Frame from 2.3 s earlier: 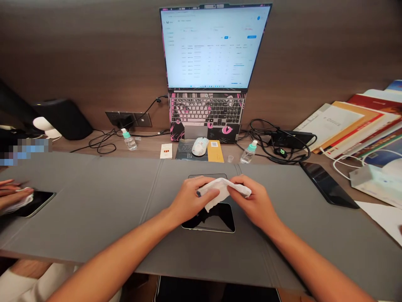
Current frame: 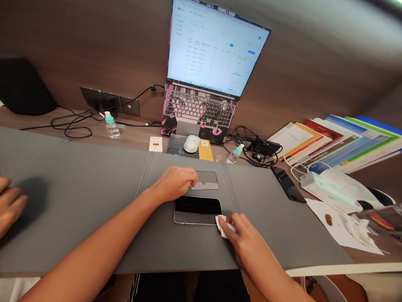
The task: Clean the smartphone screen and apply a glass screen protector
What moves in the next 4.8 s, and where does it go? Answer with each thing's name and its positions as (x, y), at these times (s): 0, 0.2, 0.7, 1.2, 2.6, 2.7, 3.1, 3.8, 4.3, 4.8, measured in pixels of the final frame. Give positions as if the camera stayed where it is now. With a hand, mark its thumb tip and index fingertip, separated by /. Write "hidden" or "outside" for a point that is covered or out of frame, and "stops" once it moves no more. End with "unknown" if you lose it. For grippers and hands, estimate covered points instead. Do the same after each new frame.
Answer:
white cleaning wipe: (222, 225) (212, 207) (205, 205) (211, 217) (207, 211) (199, 201) (195, 207) (199, 221) (186, 211) (177, 217)
left hand: (185, 179)/(192, 187) (185, 180)/(191, 188) (184, 179)/(191, 186) (184, 178)/(191, 185) (184, 177)/(191, 183) (184, 177)/(191, 183) (184, 177)/(192, 183) (183, 176)/(191, 182) (182, 174)/(189, 180) (180, 172)/(188, 178)
right hand: (236, 228)/(214, 215) (230, 217)/(211, 207) (220, 213)/(205, 205) (225, 222)/(206, 210) (220, 217)/(201, 206) (215, 211)/(198, 203) (212, 216)/(195, 207) (214, 228)/(193, 217) (201, 221)/(183, 210) (194, 227)/(179, 217)

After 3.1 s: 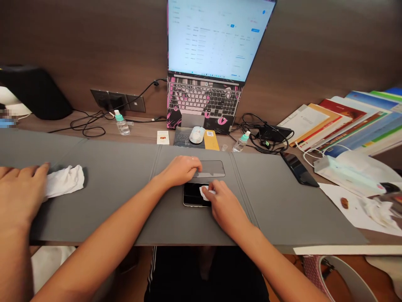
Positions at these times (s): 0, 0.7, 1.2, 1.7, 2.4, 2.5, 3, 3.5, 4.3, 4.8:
white cleaning wipe: (205, 193) (209, 206) (196, 197) (188, 202) (223, 210) (202, 210) (239, 212) (228, 204) (220, 202) (203, 196)
left hand: (192, 166)/(200, 172) (192, 166)/(200, 171) (190, 164)/(198, 169) (189, 162)/(197, 167) (189, 162)/(197, 168) (189, 163)/(197, 169) (186, 161)/(195, 167) stops
right hand: (221, 201)/(204, 194) (224, 211)/(203, 202) (211, 205)/(193, 196) (204, 211)/(189, 202) (236, 221)/(217, 205) (216, 219)/(198, 205) (254, 218)/(235, 209) (239, 207)/(222, 200) (234, 207)/(214, 196) (218, 202)/(200, 195)

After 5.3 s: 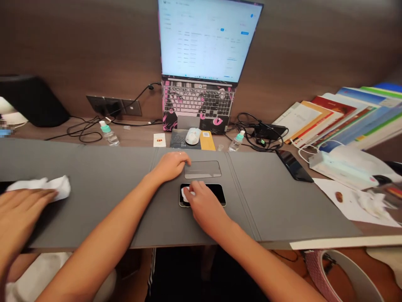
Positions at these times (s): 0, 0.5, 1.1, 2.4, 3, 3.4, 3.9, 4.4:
white cleaning wipe: (186, 194) (195, 198) (207, 199) (224, 189) (225, 197) (221, 213) (220, 203) (224, 200)
left hand: (182, 161)/(190, 166) (184, 160)/(191, 164) (184, 161)/(191, 164) (200, 175)/(200, 162) (199, 175)/(200, 162) (199, 175)/(200, 159) (195, 168)/(195, 152) (191, 162)/(192, 150)
right hand: (197, 200)/(188, 195) (210, 206)/(192, 197) (221, 204)/(205, 201) (235, 191)/(221, 189) (233, 196)/(219, 196) (230, 211)/(214, 209) (233, 210)/(214, 204) (239, 205)/(219, 200)

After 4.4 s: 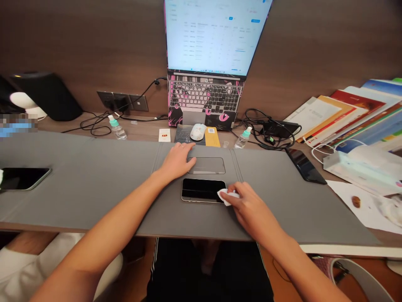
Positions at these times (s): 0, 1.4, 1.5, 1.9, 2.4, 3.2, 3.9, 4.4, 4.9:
white cleaning wipe: (225, 196) (228, 182) (221, 183) (187, 181) (205, 202) (248, 198) stops
left hand: (194, 157)/(196, 145) (195, 161)/(198, 149) (194, 158)/(196, 147) (191, 155)/(195, 147) (193, 157)/(195, 150) (207, 176)/(208, 155) (209, 176)/(211, 158) (210, 176)/(212, 158) (207, 177)/(212, 162)
right hand: (242, 202)/(221, 196) (241, 187)/(225, 184) (232, 187)/(219, 185) (196, 185)/(187, 184) (219, 208)/(200, 203) (223, 170)/(217, 151) (226, 178)/(219, 156) (223, 174)/(217, 155) (225, 179)/(218, 153)

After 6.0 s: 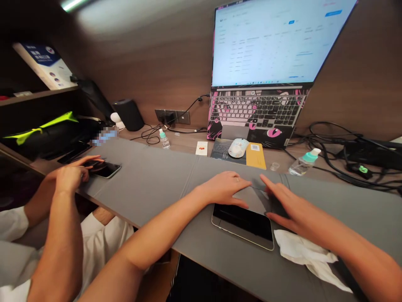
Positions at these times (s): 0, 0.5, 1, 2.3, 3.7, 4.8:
glass screen protector: (251, 199) (257, 200) (251, 192) (239, 220) stops
left hand: (249, 207)/(251, 184) (254, 214)/(261, 184) (260, 210)/(264, 178) (218, 234)/(223, 194) (217, 226)/(222, 193) (215, 225)/(220, 197)
right hand: (268, 209)/(260, 175) (274, 192)/(264, 182) (281, 212)/(272, 187) (264, 246)/(260, 210) (264, 243)/(258, 208) (263, 247)/(258, 210)

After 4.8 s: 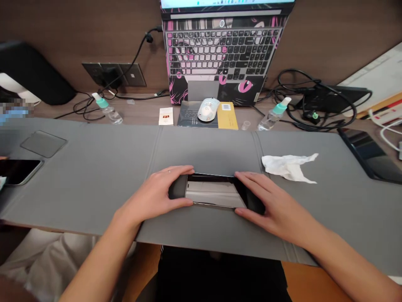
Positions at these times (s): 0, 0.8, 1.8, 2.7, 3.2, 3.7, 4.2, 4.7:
right hand: (240, 207)/(234, 173) (240, 207)/(235, 173) (274, 203)/(248, 166) (242, 206)/(234, 171) (242, 214)/(234, 187) (241, 213)/(241, 197) (214, 231)/(209, 192) (226, 230)/(215, 188)

